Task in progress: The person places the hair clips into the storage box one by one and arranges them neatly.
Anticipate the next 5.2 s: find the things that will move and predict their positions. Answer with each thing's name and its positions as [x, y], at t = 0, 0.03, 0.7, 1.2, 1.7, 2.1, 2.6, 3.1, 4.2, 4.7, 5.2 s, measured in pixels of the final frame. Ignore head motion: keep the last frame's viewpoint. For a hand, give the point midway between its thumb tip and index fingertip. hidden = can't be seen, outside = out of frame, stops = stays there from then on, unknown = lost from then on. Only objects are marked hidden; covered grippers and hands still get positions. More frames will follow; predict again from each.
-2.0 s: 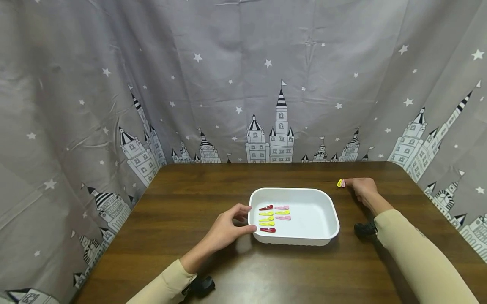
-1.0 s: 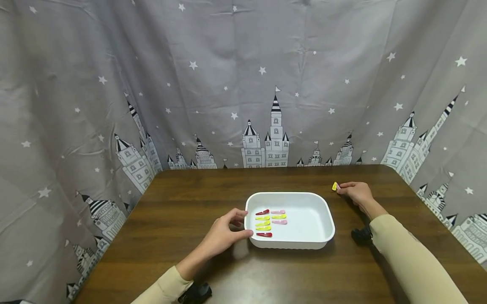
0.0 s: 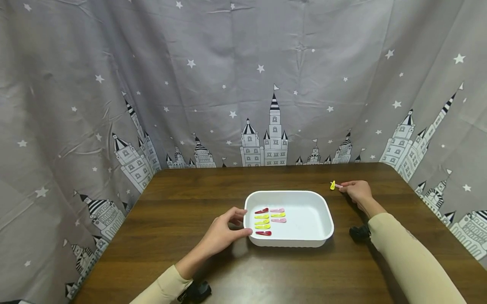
pink snap hair clip: [338, 186] [338, 186] [337, 186] [338, 186] [341, 185] [343, 184] [338, 181] [336, 179] [322, 180] [310, 186] [305, 193]
right hand: [331, 187] [331, 187] [331, 188] [332, 188] [335, 187] [336, 185] [333, 182] [330, 180] [318, 181] [306, 187] [296, 194]

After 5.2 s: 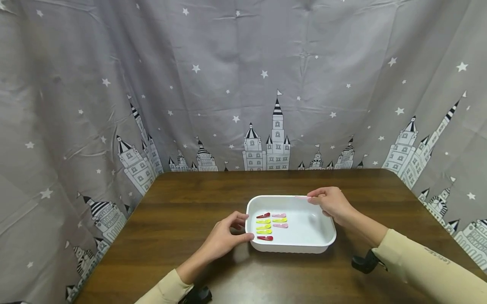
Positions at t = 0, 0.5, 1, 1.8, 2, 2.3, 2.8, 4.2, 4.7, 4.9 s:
pink snap hair clip: [307, 198] [298, 204] [289, 213] [283, 224] [283, 225] [282, 228] stops
right hand: [299, 198] [291, 204] [285, 213] [278, 223] [277, 224] [277, 227] [278, 231] [278, 231] [277, 220] [280, 212]

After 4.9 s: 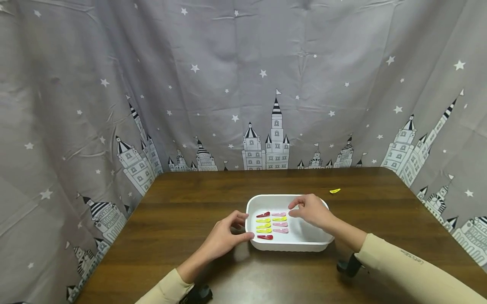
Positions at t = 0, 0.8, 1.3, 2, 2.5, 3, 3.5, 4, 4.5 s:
right hand: [280, 211] [304, 188] [320, 184] [327, 186] [330, 190] stops

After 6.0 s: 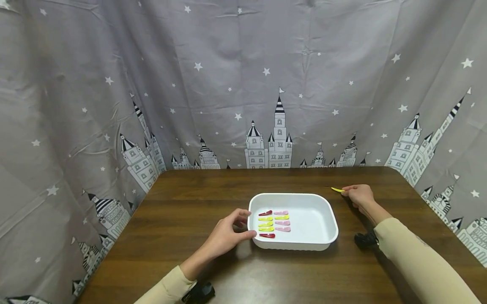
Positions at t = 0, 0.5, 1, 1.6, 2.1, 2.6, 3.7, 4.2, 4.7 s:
yellow snap hair clip: [338, 190] [336, 186] [334, 184] [329, 184] [322, 186] [312, 195] [295, 211] [288, 218] [285, 225]
right hand: [333, 192] [331, 188] [328, 185] [325, 185] [318, 188] [308, 195] [288, 212] [284, 218] [280, 224]

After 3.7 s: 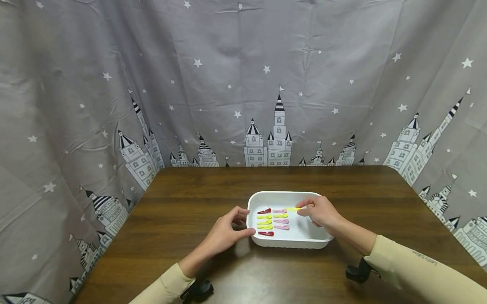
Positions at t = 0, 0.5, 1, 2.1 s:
yellow snap hair clip: [294, 209] [287, 217] [284, 223] [283, 234]
right hand: [288, 210] [283, 217] [279, 223] [280, 234]

